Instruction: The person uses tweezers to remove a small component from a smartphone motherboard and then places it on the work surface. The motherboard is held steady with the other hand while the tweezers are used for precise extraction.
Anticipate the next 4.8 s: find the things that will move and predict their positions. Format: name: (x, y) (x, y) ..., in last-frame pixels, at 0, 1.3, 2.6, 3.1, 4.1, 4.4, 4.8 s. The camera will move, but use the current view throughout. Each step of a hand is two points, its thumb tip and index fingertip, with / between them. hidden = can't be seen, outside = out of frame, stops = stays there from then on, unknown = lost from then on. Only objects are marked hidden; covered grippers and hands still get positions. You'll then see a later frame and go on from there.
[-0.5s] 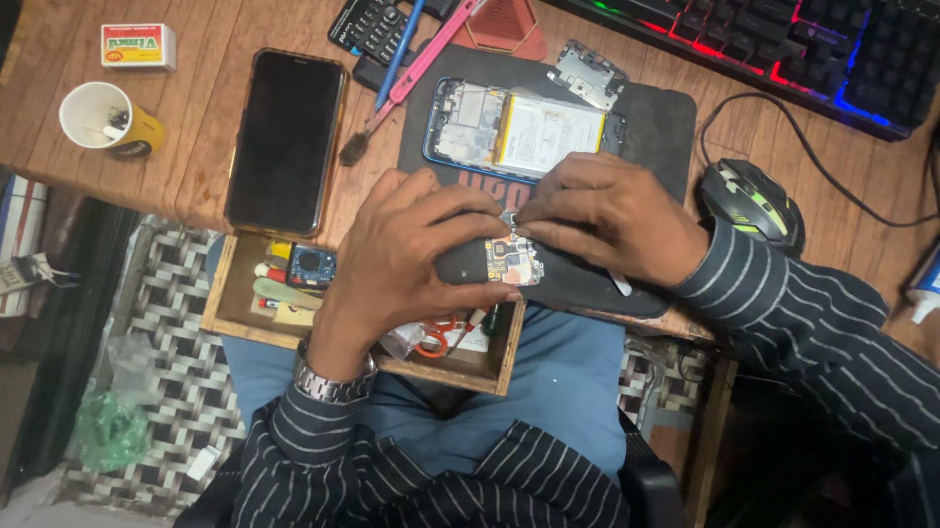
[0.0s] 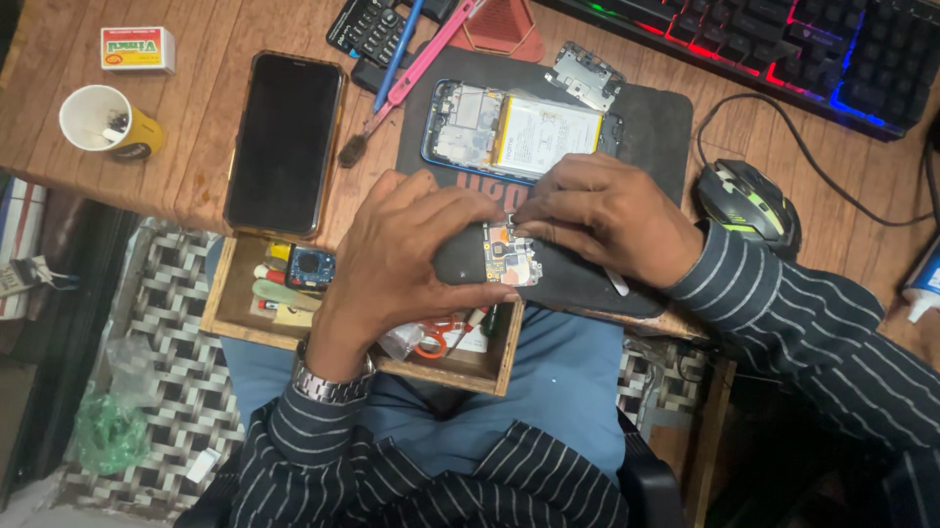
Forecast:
left hand: (514, 301)/(493, 215) (512, 299)/(494, 228) (504, 301)/(491, 232) (506, 301)/(490, 229) (509, 304)/(498, 212) (510, 304)/(505, 201) (508, 297)/(502, 191)
right hand: (532, 235)/(527, 218) (558, 242)/(518, 217) (552, 244)/(515, 216) (552, 245)/(515, 219) (525, 249)/(518, 228) (525, 247)/(534, 228) (555, 220)/(570, 179)

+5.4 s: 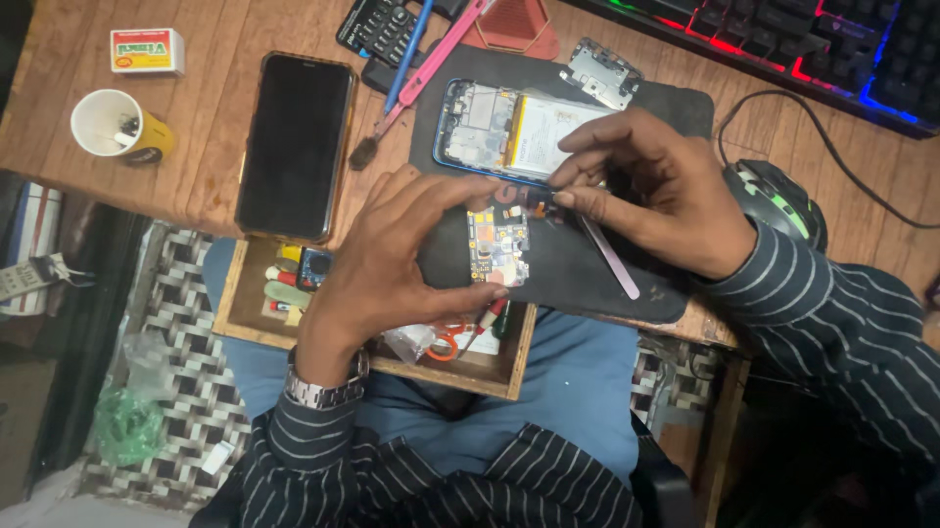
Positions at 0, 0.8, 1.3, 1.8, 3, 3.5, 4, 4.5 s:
metal tweezers: (608, 254) (608, 254) (608, 254) (608, 254) (608, 254) (624, 250) (628, 254) hidden
left hand: (501, 288)/(494, 186) (489, 293)/(495, 193) (482, 290)/(495, 200) (487, 292)/(503, 199) (479, 282)/(485, 229) (471, 278)/(479, 229) (487, 282)/(482, 229) (487, 278)/(494, 180)
right hand: (574, 197)/(571, 147) (570, 205)/(559, 163) (582, 177)/(568, 147) (570, 180)/(559, 157) (608, 208)/(569, 196) (607, 234)/(567, 215) (594, 247)/(581, 209) (592, 227)/(570, 195)

